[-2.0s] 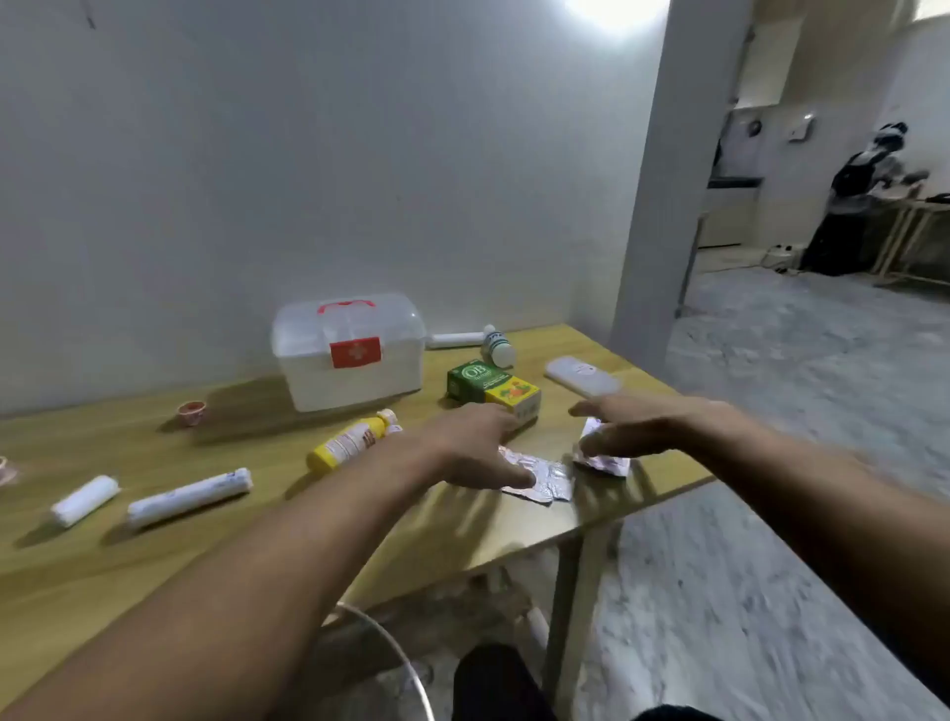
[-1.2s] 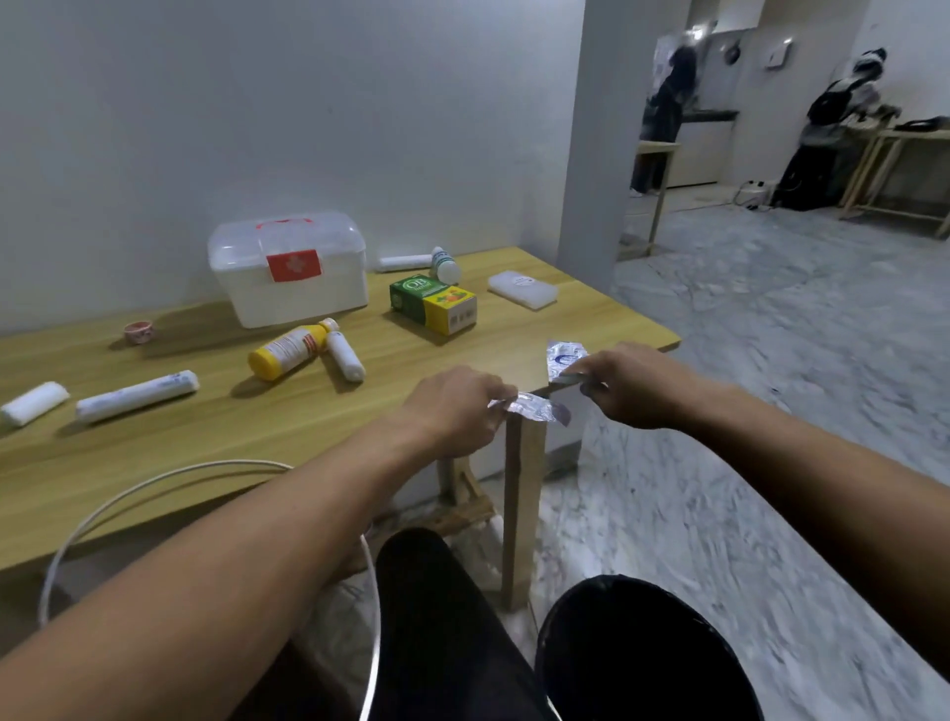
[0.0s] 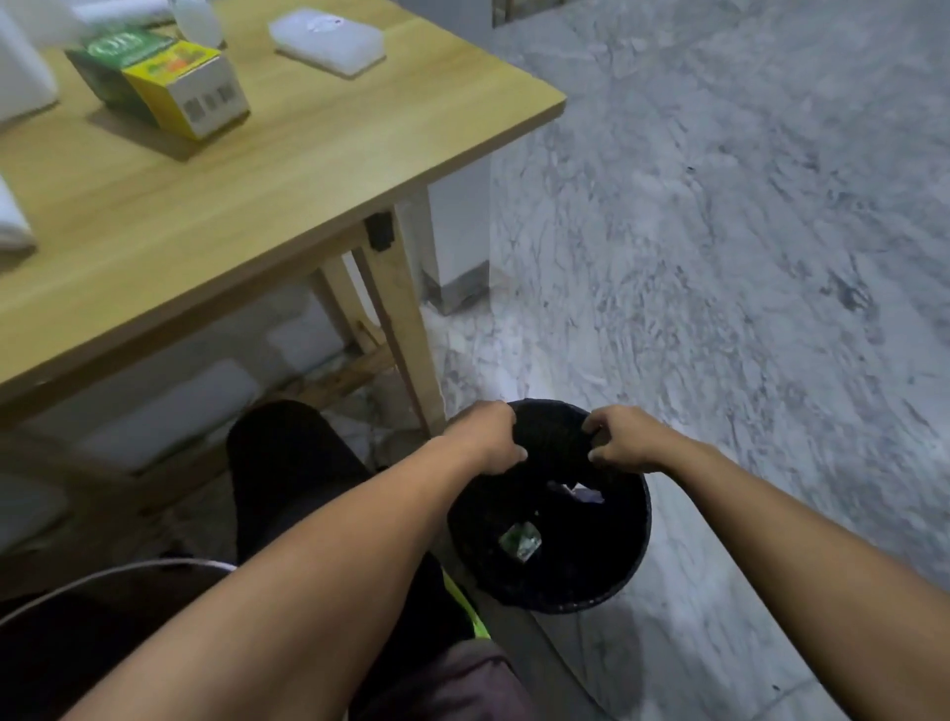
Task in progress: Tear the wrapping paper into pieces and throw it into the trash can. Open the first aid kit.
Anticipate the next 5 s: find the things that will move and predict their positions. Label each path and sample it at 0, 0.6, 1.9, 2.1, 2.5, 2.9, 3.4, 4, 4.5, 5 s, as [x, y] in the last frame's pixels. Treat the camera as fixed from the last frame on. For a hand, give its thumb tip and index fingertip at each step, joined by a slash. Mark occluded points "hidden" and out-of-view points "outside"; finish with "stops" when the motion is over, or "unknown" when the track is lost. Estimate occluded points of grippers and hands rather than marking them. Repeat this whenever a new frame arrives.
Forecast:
translucent first aid kit with red latch: [21, 71] [21, 71] [21, 71] [21, 71] [21, 71] [21, 71] outside outside outside outside
left hand: [524, 453]/[508, 432] [429, 263]/[401, 271] outside outside outside outside outside outside outside outside
right hand: [591, 457]/[586, 433] [461, 238]/[449, 191] outside outside outside outside outside outside outside outside

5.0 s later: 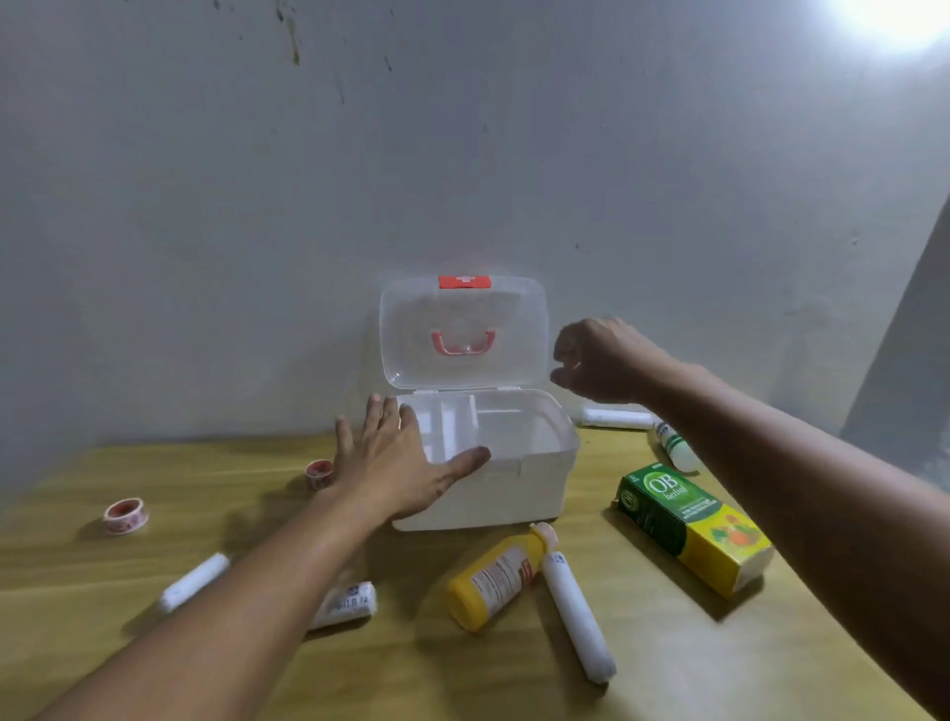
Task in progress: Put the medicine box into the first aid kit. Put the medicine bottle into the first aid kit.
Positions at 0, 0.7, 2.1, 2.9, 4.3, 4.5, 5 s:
green and yellow medicine box: [693, 528] [667, 417] [509, 443] hidden [506, 454] [506, 454] hidden
flat clear plastic case: [827, 519] [827, 519] [827, 519] [827, 519] [501, 431] [498, 432] hidden
left hand: [484, 448]/[405, 396] [530, 460]/[483, 400] [443, 413]/[445, 406] [592, 438]/[569, 412] [446, 422]/[431, 414] [444, 425]/[441, 413] [469, 407]/[461, 402]
right hand: [556, 375]/[558, 359] [688, 447]/[698, 396] [520, 435]/[525, 426] [743, 479]/[756, 468] [509, 447]/[501, 412] [508, 451]/[517, 420] [580, 376]/[568, 374]

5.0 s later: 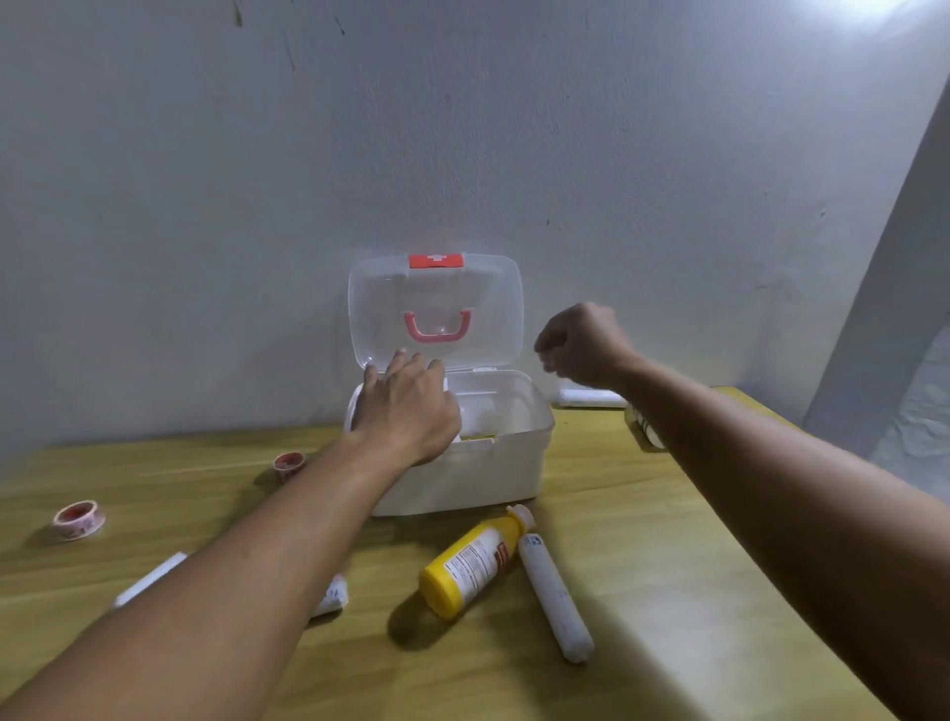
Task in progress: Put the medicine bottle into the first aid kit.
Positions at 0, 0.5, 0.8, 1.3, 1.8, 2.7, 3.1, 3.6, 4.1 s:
white bottle with green label: [646, 427] [658, 418] [664, 434] [572, 332] [478, 409] [470, 413] stops
yellow medicine bottle: [473, 562] [473, 562] [473, 562] [473, 562] [473, 562] [464, 558] [514, 443] [514, 407] [517, 416]
left hand: [439, 389]/[432, 384] [561, 405]/[550, 381] [563, 405]/[550, 379] [428, 379]/[418, 407] [417, 412]/[419, 399] [409, 415]/[414, 394] stops
right hand: [552, 354]/[541, 352] [645, 412]/[655, 406] [643, 423]/[667, 418] [554, 338]/[560, 332] [472, 422]/[478, 398] [509, 547]/[473, 516] [524, 402]/[503, 390] [510, 379]/[496, 368] [511, 410]/[507, 381]

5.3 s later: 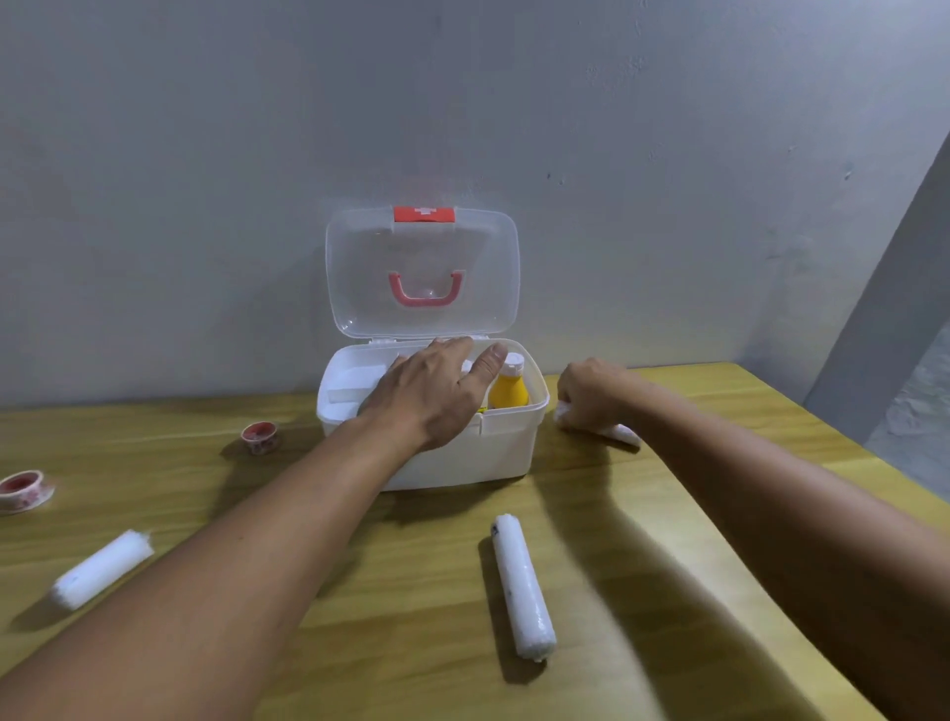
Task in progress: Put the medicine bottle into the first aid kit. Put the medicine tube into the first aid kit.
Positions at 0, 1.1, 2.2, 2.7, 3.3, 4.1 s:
long white wrapped roll: [601, 427] [566, 496] hidden hidden hidden hidden
long white wrapped roll: [521, 586] [536, 498] hidden hidden hidden hidden
long white wrapped roll: [293, 588] [293, 588] [293, 588] [225, 617] [158, 568] [392, 356]
left hand: [499, 344]/[478, 341] [432, 388]/[435, 367] [403, 390]/[414, 369] [310, 613]/[296, 561] [180, 579]/[174, 555] [400, 362]/[387, 347]
right hand: [562, 414]/[573, 411] [509, 456]/[512, 434] [489, 385]/[492, 347] [440, 434]/[464, 354] [435, 442]/[466, 352] [486, 427]/[513, 346]

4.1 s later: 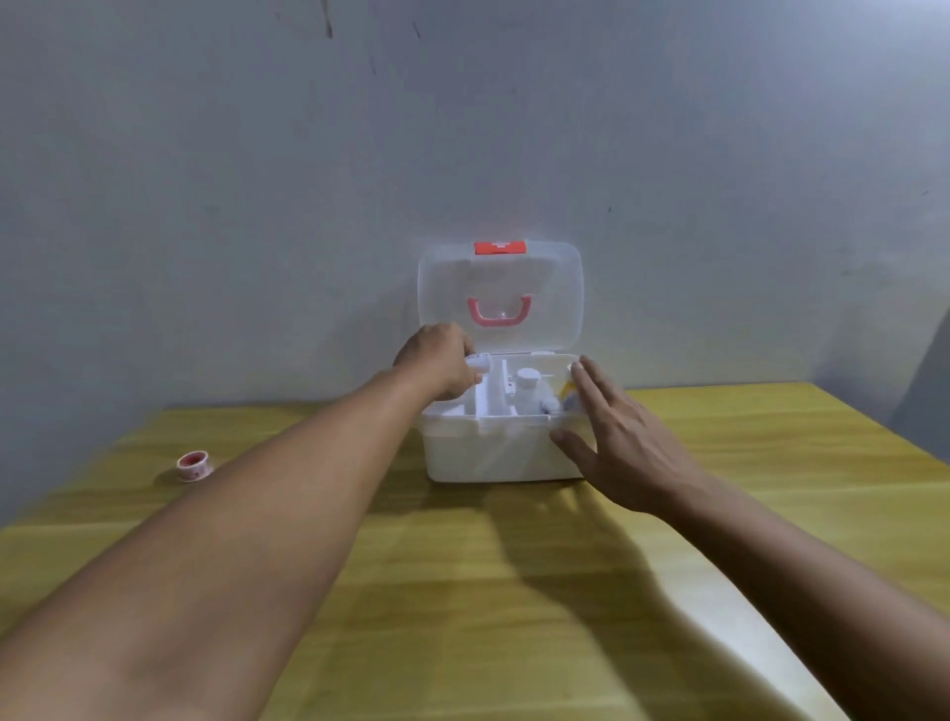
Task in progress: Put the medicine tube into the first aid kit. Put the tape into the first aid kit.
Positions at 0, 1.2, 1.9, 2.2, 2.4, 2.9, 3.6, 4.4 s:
long white wrapped roll: [472, 366] hidden [488, 382] stops
small red and white tape roll: [193, 465] [193, 465] hidden hidden hidden hidden hidden [444, 401]
small red and white tape roll: [361, 434] [361, 434] [361, 434] [361, 434] [369, 433] [442, 381] [458, 398] [458, 398]
left hand: [479, 372]/[467, 359] [353, 369]/[348, 397] [286, 461]/[277, 439] [370, 452]/[353, 405] [373, 437]/[379, 430] [440, 396]/[454, 362] [445, 384]/[452, 358] [444, 401]/[449, 399]
right hand: [554, 426]/[577, 357] [473, 451]/[471, 392] [438, 453]/[441, 400] [439, 456]/[442, 401] [458, 463]/[458, 408] [491, 461]/[490, 405] [511, 456]/[513, 403] [499, 460]/[502, 409]

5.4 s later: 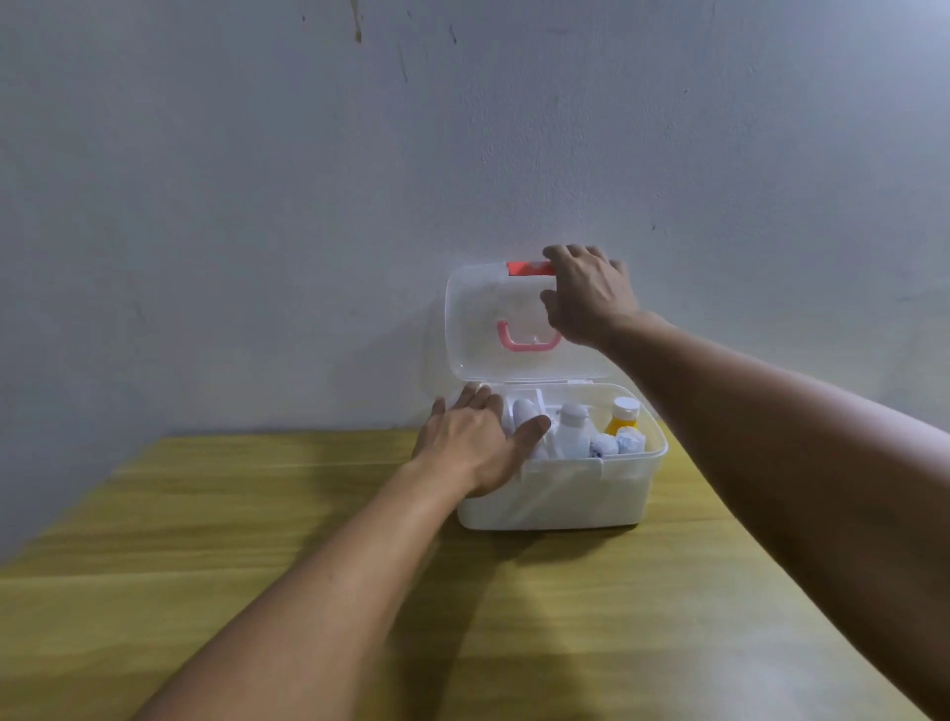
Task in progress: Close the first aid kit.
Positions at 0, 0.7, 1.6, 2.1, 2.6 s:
translucent first aid kit with red latch: [549, 419] [546, 453] [550, 453] [542, 425] [541, 418]
left hand: [542, 415]/[495, 389] [481, 366]/[477, 357] [542, 486]/[508, 379] [516, 465]/[503, 362] [512, 444]/[492, 338]
right hand: [547, 288]/[551, 253] [574, 457]/[569, 425] [583, 480]/[583, 382] [590, 451]/[574, 365] [584, 435]/[578, 347]

